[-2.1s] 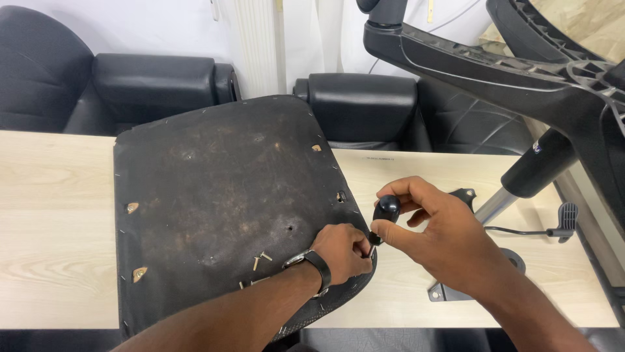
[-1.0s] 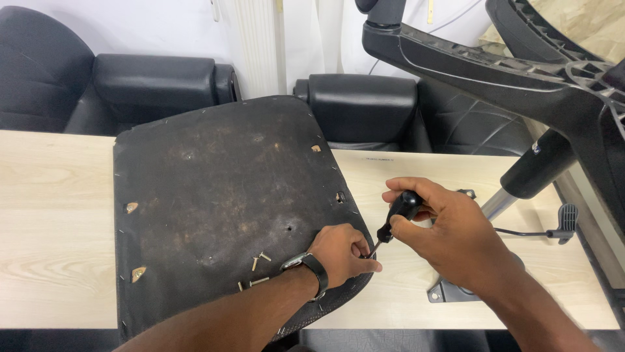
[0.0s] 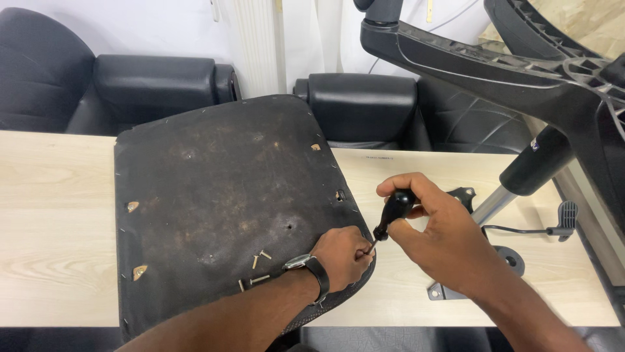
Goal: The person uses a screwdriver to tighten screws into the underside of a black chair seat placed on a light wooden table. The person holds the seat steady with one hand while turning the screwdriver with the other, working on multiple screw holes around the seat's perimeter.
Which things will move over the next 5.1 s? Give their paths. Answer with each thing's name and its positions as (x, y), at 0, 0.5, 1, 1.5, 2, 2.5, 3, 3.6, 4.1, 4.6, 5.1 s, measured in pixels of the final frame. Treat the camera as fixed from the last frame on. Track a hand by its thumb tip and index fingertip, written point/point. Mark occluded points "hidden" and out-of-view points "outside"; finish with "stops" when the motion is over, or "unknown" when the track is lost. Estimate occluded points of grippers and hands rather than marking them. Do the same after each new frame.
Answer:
black-handled screwdriver: (390, 218) (386, 216) (389, 217) (376, 216) (387, 219) (378, 223) (388, 212) (390, 215) (384, 213) (394, 209) (394, 211)
right hand: (391, 225)/(381, 193) (372, 215)/(397, 196) (369, 209)/(385, 187) (369, 220)/(377, 190) (365, 224)/(393, 222) (378, 241)/(370, 217) (380, 210)/(407, 202) (371, 213)/(398, 209) (373, 214)/(375, 181) (381, 204)/(410, 186) (376, 212)/(400, 189)

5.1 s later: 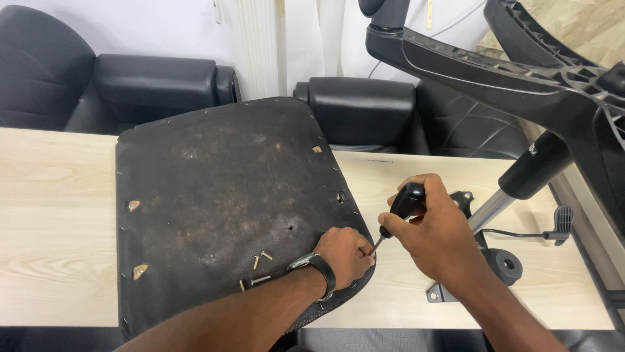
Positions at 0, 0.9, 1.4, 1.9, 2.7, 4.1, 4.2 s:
black-handled screwdriver: (396, 214) (395, 217) (396, 217) (389, 218) (364, 224) (400, 221) (401, 226)
right hand: (379, 215)/(402, 192) (381, 209)/(401, 192) (385, 205)/(416, 203) (374, 200)/(409, 207) (358, 237)/(347, 194) (389, 207)/(426, 202) (391, 206)/(423, 191)

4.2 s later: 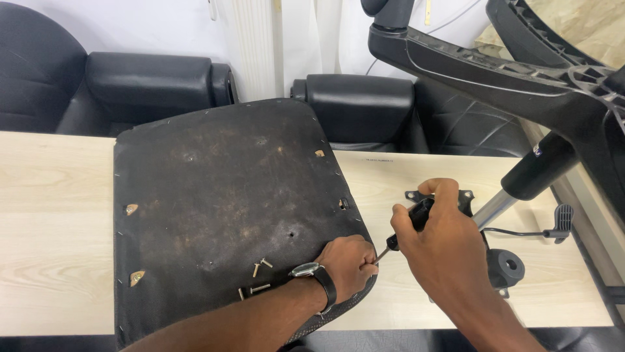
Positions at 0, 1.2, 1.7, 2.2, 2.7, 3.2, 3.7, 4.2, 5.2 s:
black-handled screwdriver: (405, 228) (403, 224) (407, 223) (401, 224) (399, 224) (406, 223) (398, 227) (384, 234) (405, 217)
right hand: (395, 207)/(427, 192) (404, 218)/(399, 202) (405, 212)/(423, 199) (393, 228)/(385, 205) (397, 232)/(407, 213) (389, 216)/(426, 208) (377, 225)/(417, 223) (376, 245)/(376, 233) (393, 212)/(428, 211)

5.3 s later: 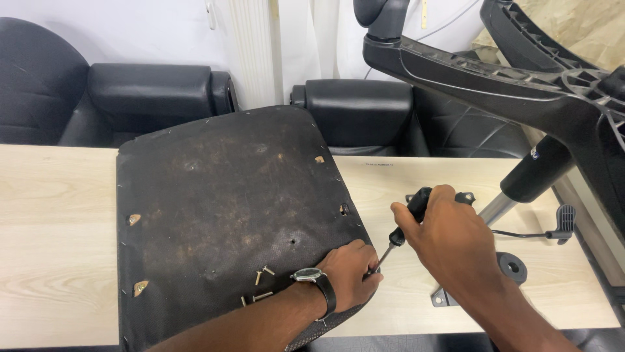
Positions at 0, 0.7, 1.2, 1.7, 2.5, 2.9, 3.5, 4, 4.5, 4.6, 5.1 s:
black-handled screwdriver: (405, 223) (393, 225) (390, 225) (395, 224) (388, 232) (386, 243) (383, 231) (392, 222) (389, 211) (390, 208) (392, 222)
left hand: (378, 280)/(370, 273) (374, 275)/(370, 277) (369, 280)/(367, 274) (369, 280)/(368, 274) (376, 279)/(367, 282) (370, 280)/(366, 276) (373, 277)/(365, 278) (372, 275)/(366, 274) (382, 269)/(368, 271) (380, 266)/(369, 268) (374, 273)/(367, 278)
right hand: (393, 213)/(431, 217) (390, 219)/(386, 190) (380, 222)/(392, 194) (381, 220)/(413, 213) (368, 237)/(380, 221) (395, 261)/(391, 241) (371, 241)/(389, 221) (377, 223)/(406, 212) (374, 208)/(410, 205) (371, 209)/(404, 201) (387, 226)/(388, 210)

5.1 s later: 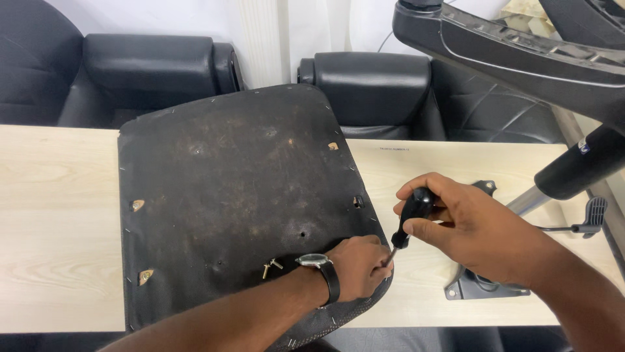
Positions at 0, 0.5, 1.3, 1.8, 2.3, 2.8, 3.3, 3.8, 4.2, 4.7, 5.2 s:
black-handled screwdriver: (409, 220) (413, 226) (411, 228) (412, 226) (413, 225) (409, 223) (399, 230) (395, 231) (401, 230) (416, 235) (412, 231)
left hand: (386, 270)/(378, 275) (372, 300)/(383, 265) (397, 276)/(379, 268) (398, 267)/(393, 271) (394, 268)/(393, 269) (400, 273)/(384, 267) (399, 276)/(378, 280) (398, 273)/(373, 274) (399, 265)/(379, 266) (410, 269)/(387, 264) (399, 266)/(386, 268)
right hand: (404, 224)/(405, 207) (405, 231)/(429, 217) (385, 222)/(436, 219) (389, 223)/(405, 195) (422, 235)/(417, 211) (391, 218)/(424, 213) (383, 227)/(415, 220) (381, 231)/(405, 208) (385, 233)/(409, 207) (405, 246)/(431, 213) (407, 236)/(398, 211)

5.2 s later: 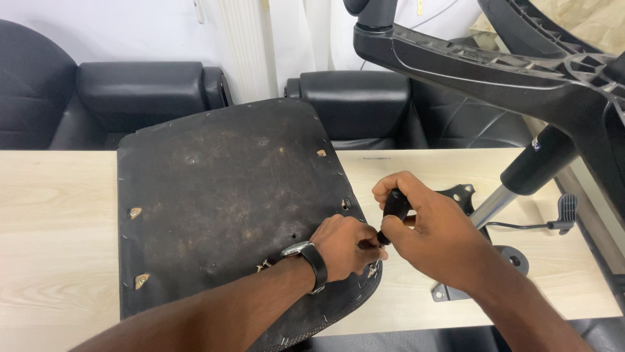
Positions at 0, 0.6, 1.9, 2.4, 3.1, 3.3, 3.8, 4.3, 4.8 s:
black-handled screwdriver: (392, 217) (382, 223) (380, 215) (370, 225) (392, 220) (391, 218) (371, 221) (345, 217) (359, 213)
left hand: (384, 255)/(374, 259) (375, 273)/(372, 258) (380, 269)/(369, 271) (376, 267)/(364, 274) (380, 276)/(369, 272) (381, 274)/(368, 275) (372, 270)/(360, 273) (370, 265)/(361, 264) (374, 268)/(369, 271)
right hand: (387, 222)/(378, 201) (371, 228)/(378, 201) (364, 212)/(370, 192) (362, 235)/(360, 209) (375, 220)/(407, 197) (370, 214)/(409, 208) (349, 215)/(353, 189) (351, 238)/(345, 191) (349, 220)/(348, 185)

